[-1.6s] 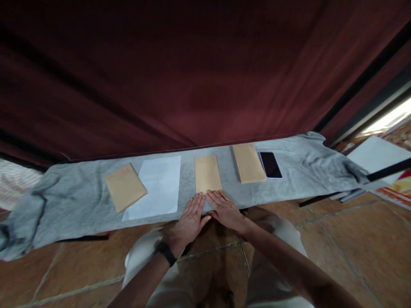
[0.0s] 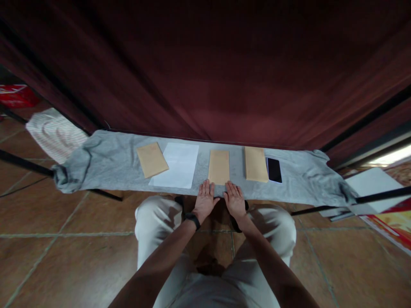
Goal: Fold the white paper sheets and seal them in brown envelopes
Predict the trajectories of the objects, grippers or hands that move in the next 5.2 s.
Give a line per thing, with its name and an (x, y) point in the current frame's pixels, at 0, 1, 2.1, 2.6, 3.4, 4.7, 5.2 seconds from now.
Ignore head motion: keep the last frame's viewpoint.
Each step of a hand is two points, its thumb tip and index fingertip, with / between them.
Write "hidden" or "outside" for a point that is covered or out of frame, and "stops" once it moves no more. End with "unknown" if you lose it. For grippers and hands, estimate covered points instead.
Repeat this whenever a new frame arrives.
brown envelope: (219, 167) (219, 167) (219, 160) (215, 159) (220, 164) stops
left hand: (218, 198)/(213, 184) (215, 194)/(214, 182) (214, 179)/(218, 173) (216, 171)/(211, 177) (221, 192)/(221, 180) (214, 191)/(213, 179) (221, 191)/(222, 182)
right hand: (226, 194)/(226, 184) (227, 193)/(226, 183) (226, 170)/(225, 171) (220, 173)/(218, 175) (228, 180)/(228, 174) (218, 190)/(219, 180) (223, 191)/(222, 181)

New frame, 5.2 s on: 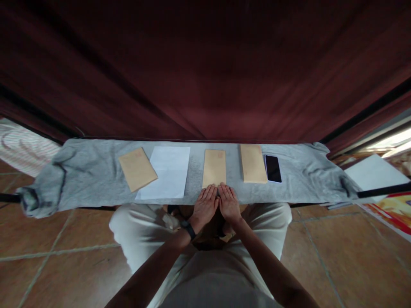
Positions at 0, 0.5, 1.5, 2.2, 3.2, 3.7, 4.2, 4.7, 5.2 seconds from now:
brown envelope: (215, 168) (215, 168) (228, 161) (218, 169) (217, 169) (217, 169) (217, 169) (218, 167) (245, 158)
left hand: (217, 200)/(218, 189) (208, 191)/(209, 183) (221, 184)/(218, 181) (210, 186)/(209, 178) (227, 208)/(227, 191) (225, 207)/(226, 191) (214, 200)/(211, 188) (211, 190)/(207, 180) (241, 180)/(240, 179)
right hand: (220, 198)/(218, 187) (219, 198)/(219, 187) (230, 181)/(227, 185) (225, 186)/(227, 190) (230, 187)/(231, 189) (224, 199)/(220, 189) (229, 192)/(228, 184) (228, 181)/(231, 183) (259, 176)/(259, 176)

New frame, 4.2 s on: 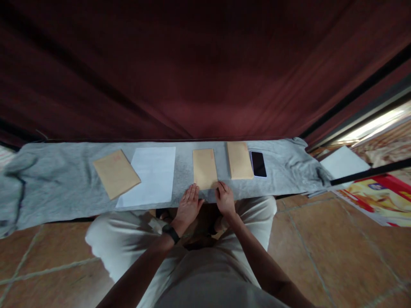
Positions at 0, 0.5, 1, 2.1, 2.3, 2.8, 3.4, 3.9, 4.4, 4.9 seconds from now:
brown envelope: (205, 169) (205, 167) (230, 157) (239, 159) stops
white paper sheet: (151, 175) (151, 175) (151, 175) (151, 175) (151, 175) (151, 175) (148, 177) (154, 180) (192, 174) (194, 172)
left hand: (202, 200)/(199, 188) (198, 190)/(195, 180) (228, 178)/(227, 177) (233, 175)/(231, 173) (233, 176)/(232, 172) (222, 181)/(224, 173) (167, 200)/(162, 192) (171, 198)/(177, 188) (212, 198)/(213, 192) (179, 186)/(178, 178)
right hand: (217, 191)/(215, 183) (215, 180)/(218, 182) (245, 173)/(245, 173) (252, 176)/(252, 173) (251, 175)/(252, 172) (247, 184)/(246, 177) (218, 193)/(215, 185) (218, 190)/(215, 184) (214, 180)/(213, 175) (214, 178)/(209, 173)

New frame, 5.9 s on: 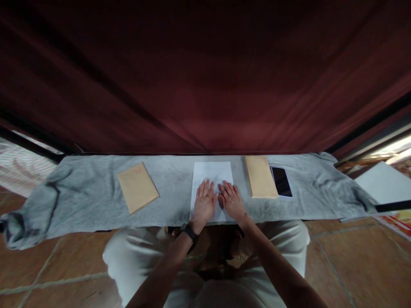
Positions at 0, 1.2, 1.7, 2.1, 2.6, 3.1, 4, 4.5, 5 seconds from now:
left hand: (216, 195)/(214, 184) (201, 187)/(202, 177) (202, 186)/(202, 176) (202, 186)/(202, 176) (210, 204)/(206, 192) (207, 199)/(206, 187) (219, 187)/(215, 176) (204, 180)/(199, 171) (217, 224)/(219, 207)
right hand: (221, 197)/(219, 187) (202, 192)/(201, 182) (216, 172)/(216, 164) (212, 185)/(210, 176) (212, 188)/(211, 179) (212, 188)/(211, 179) (222, 203)/(223, 191) stops

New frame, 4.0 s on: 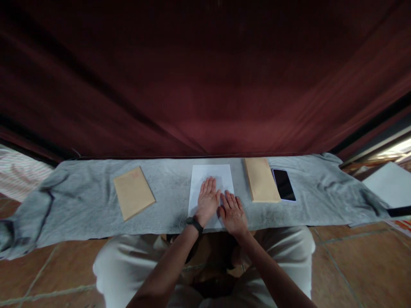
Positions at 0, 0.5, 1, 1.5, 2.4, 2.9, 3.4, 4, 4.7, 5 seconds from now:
white paper sheet: (213, 194) (213, 194) (213, 194) (213, 194) (212, 194) (212, 193) (213, 186) (213, 182) (220, 165) (216, 173)
left hand: (218, 192)/(214, 180) (201, 184)/(197, 175) (215, 231)/(218, 213) (205, 230)/(211, 216) (197, 218)/(200, 217) (193, 204)/(195, 205) (195, 186)/(192, 193) (195, 180)/(193, 186) (194, 181)/(194, 179) (195, 187)/(196, 187)
right hand: (221, 209)/(221, 196) (221, 208)/(222, 195) (221, 209)/(222, 196) (222, 209)/(222, 197) (232, 220)/(223, 213) (231, 201)/(231, 206) (229, 183)/(230, 190) (227, 177)/(229, 184) (242, 166)/(239, 163) (237, 164)/(234, 163)

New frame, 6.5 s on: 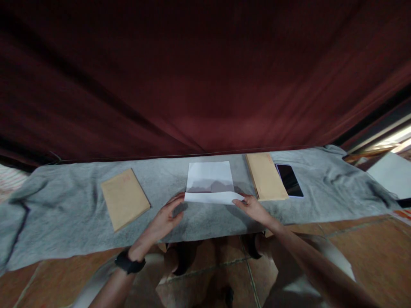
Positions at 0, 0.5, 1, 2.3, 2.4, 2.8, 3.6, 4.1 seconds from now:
white paper sheet: (211, 188) (208, 188) (209, 185) (208, 180) stops
left hand: (187, 211)/(190, 201) (190, 200)/(187, 207) (188, 189)/(186, 194) (190, 179)/(189, 183) (189, 182)/(189, 182) (188, 183)/(187, 180) (188, 183)/(186, 179) (211, 187)/(212, 176)
right hand: (234, 201)/(232, 203) (229, 188)/(229, 193) (227, 181)/(231, 187) (228, 179)/(229, 184) (228, 179)/(229, 184) (227, 179)/(230, 183) (212, 195)/(210, 182) (215, 191)/(212, 181)

